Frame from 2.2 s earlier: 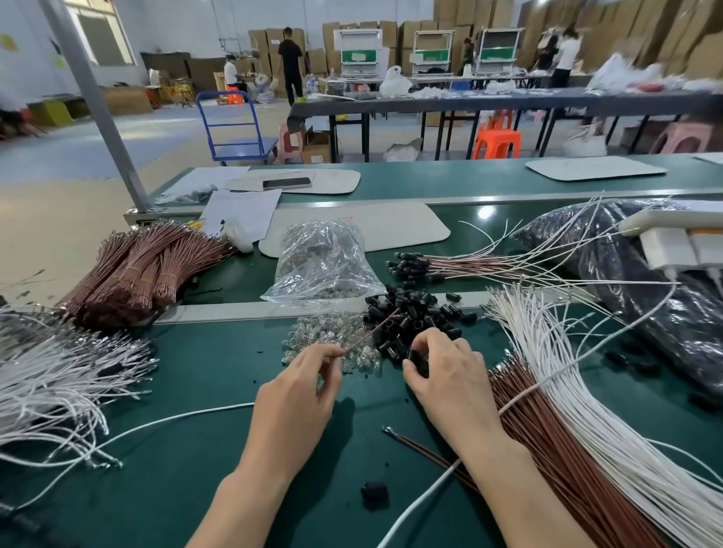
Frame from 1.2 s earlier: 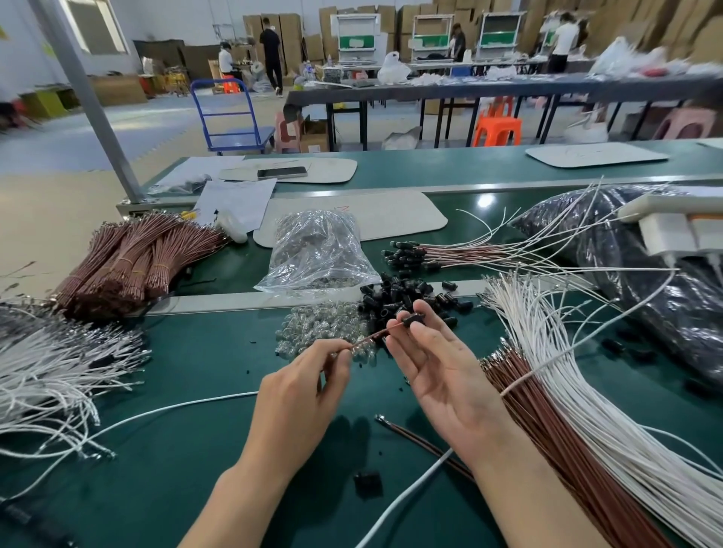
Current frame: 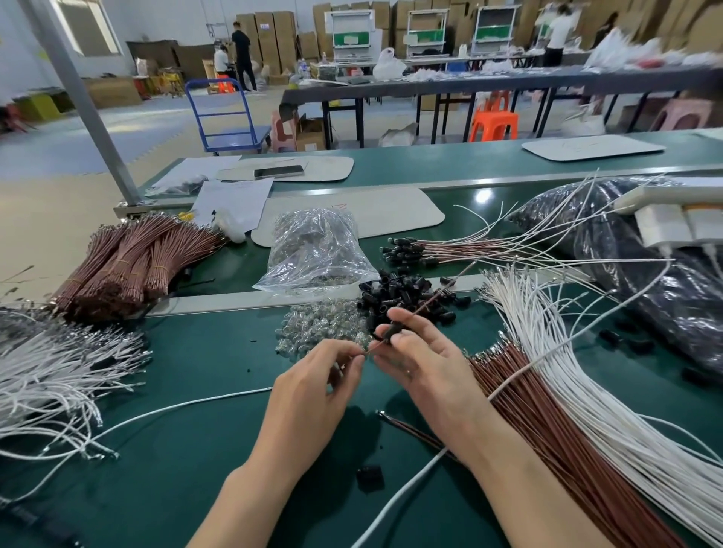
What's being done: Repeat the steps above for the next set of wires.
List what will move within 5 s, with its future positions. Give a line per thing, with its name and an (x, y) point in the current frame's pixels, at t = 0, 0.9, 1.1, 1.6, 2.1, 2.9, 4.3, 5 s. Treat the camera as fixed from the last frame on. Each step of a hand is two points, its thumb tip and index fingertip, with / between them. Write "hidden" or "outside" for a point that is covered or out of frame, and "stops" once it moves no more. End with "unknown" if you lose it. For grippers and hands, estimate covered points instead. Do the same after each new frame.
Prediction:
brown wire: (429, 301) hidden hidden (574, 294) (441, 281) (426, 293) (459, 304) (444, 324)
black plastic socket: (394, 331) (589, 299) (587, 300) (557, 280) (424, 318) (415, 327) (402, 319) (381, 337)
white wire: hidden hidden hidden (480, 273) (329, 313) (296, 333) (328, 333) (332, 336)
left hand: (362, 363)/(363, 358) (513, 306)/(496, 324) (522, 307)/(504, 322) (440, 192)/(450, 202) (239, 310)/(251, 308) (315, 324)/(332, 330) (356, 332)/(359, 325) (361, 336)/(368, 331)
right hand: (391, 337)/(385, 314) (580, 301)/(595, 282) (581, 301)/(596, 282) (547, 283)/(550, 259) (418, 324)/(411, 298) (414, 331)/(404, 313) (402, 327)/(400, 306) (394, 330)/(375, 324)

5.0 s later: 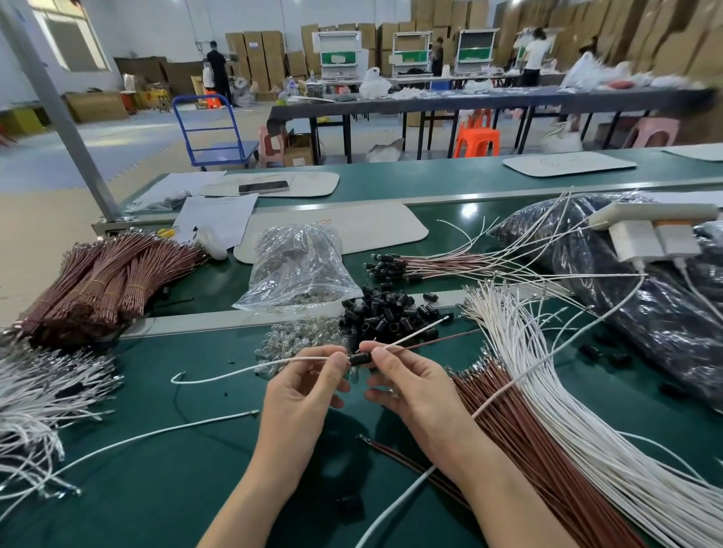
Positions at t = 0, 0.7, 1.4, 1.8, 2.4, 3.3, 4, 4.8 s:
brown wire: (424, 343) (389, 345) (385, 334) (365, 310) (437, 342) (443, 336) (445, 336) (441, 328)
black plastic socket: (360, 358) (340, 352) (313, 342) (287, 336) (359, 352) (377, 354) (384, 351) (385, 348)
white wire: (311, 358) (352, 346) (417, 322) (405, 310) (465, 299) (474, 285) (471, 289) (454, 277)
left hand: (340, 358)/(348, 352) (330, 351)/(338, 346) (304, 342)/(315, 339) (281, 336)/(293, 336) (340, 354)/(349, 346) (354, 368)/(356, 359) (357, 373)/(365, 368) (347, 363)/(360, 383)
right hand: (373, 351)/(355, 344) (405, 331)/(396, 328) (530, 299)/(514, 295) (526, 309)/(461, 307) (377, 341)/(361, 333) (360, 362)/(359, 349) (367, 357)/(367, 342) (367, 362)/(369, 335)

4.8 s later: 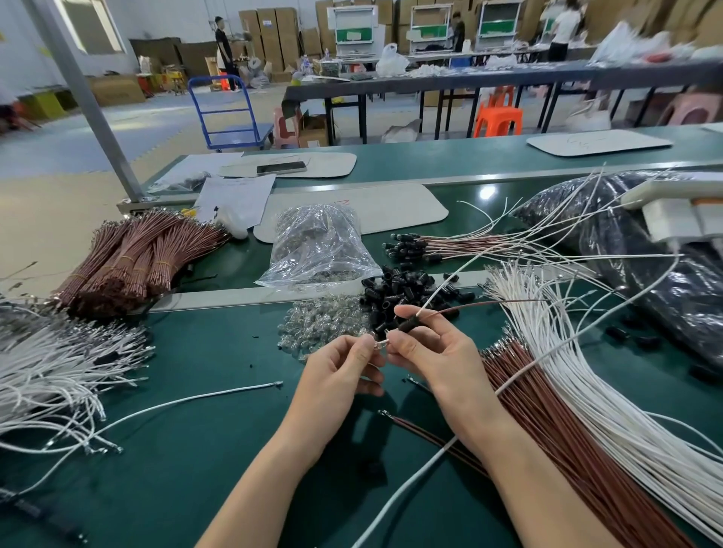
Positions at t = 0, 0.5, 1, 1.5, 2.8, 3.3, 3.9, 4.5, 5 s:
brown wire: (465, 305) (468, 300) (458, 301) (452, 299) (451, 302) (458, 297) (455, 299) (452, 298) (450, 301)
black plastic socket: (408, 324) (408, 325) (407, 321) (412, 319) (414, 319) (430, 313) (429, 313) (426, 313) (424, 316)
left hand: (370, 339)/(382, 358) (372, 340)/(383, 363) (371, 336)/(381, 359) (379, 345)/(381, 354) (367, 339)/(373, 345) (370, 360)/(370, 336) (370, 350)/(369, 347) (381, 342)/(383, 331) (382, 344)/(385, 334)
right hand: (390, 337)/(392, 311) (385, 336)/(391, 309) (387, 336)/(387, 316) (385, 335)/(378, 338) (384, 338)/(375, 341) (397, 320)/(392, 329) (398, 320)/(395, 328) (397, 324)/(389, 330) (393, 329)/(386, 332)

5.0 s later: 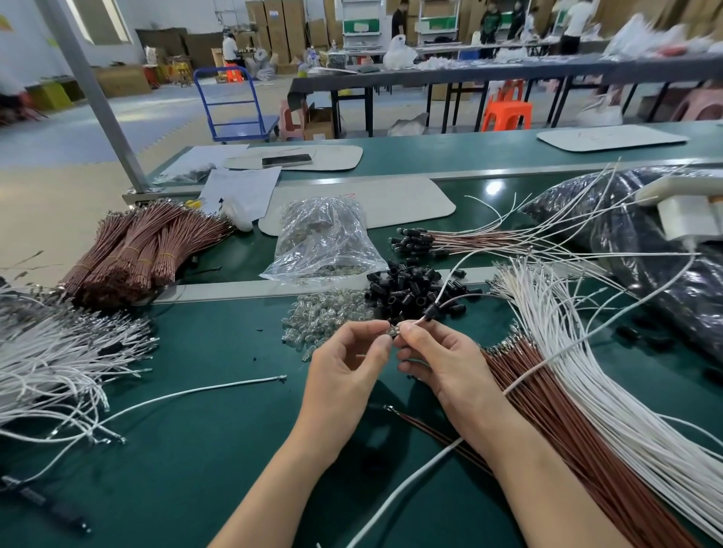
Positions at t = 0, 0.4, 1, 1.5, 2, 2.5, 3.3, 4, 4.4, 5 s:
brown wire: (458, 297) (460, 304) (456, 308) (448, 304) (446, 305) (443, 302) (450, 320) (459, 322) stops
black plastic socket: (430, 312) (432, 318) (428, 321) (420, 319) (418, 315) (411, 317) (395, 336) (379, 332) (376, 332) (365, 343)
white wire: (486, 250) (487, 250) (486, 257) (484, 259) (485, 261) (479, 259) (467, 262) (481, 262) (481, 267) (483, 271)
small clear bulb: (391, 332) (390, 336) (389, 338) (387, 337) (385, 335) (386, 333) (381, 339) (362, 333) (357, 337) hidden
left hand: (386, 339)/(390, 330) (382, 345)/(387, 332) (394, 349)/(394, 334) (388, 351)/(388, 336) (390, 344)/(391, 327) (388, 344)/(388, 333) (384, 349)/(388, 335) (391, 340)/(380, 326) (374, 332)/(367, 347) (381, 337)/(362, 364)
right hand: (398, 325)/(391, 327) (397, 330)/(391, 334) (395, 333)/(388, 339) (397, 332)/(387, 341) (408, 315)/(384, 324) (416, 316)/(401, 313) (403, 323)/(381, 325) (390, 329)/(393, 325) (386, 331)/(389, 328) (395, 332)/(393, 334)

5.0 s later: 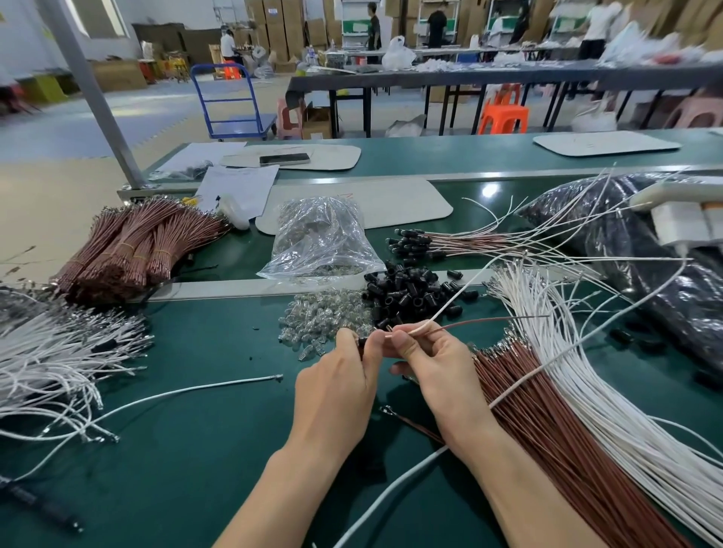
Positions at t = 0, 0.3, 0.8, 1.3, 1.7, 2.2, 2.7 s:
brown wire: (458, 323) (457, 322) (457, 322) (454, 319) (419, 321) (432, 323) (439, 333)
black plastic socket: (363, 342) (360, 341) (359, 342) (360, 343) (323, 333) (363, 340) (353, 339)
white wire: (480, 272) (478, 272) (476, 274) (476, 271) (455, 299) (478, 306) (480, 308)
left hand: (378, 337)/(359, 364) (379, 337)/(360, 362) (377, 337)/(355, 367) (373, 339)/(358, 369) (338, 315)/(349, 349) (369, 344)/(382, 330) (364, 335)/(357, 367)
right hand: (392, 332)/(390, 334) (395, 330)/(391, 331) (393, 333)/(389, 334) (392, 331)/(386, 335) (410, 316)/(402, 314) (381, 328)/(364, 333) (375, 332)/(361, 338)

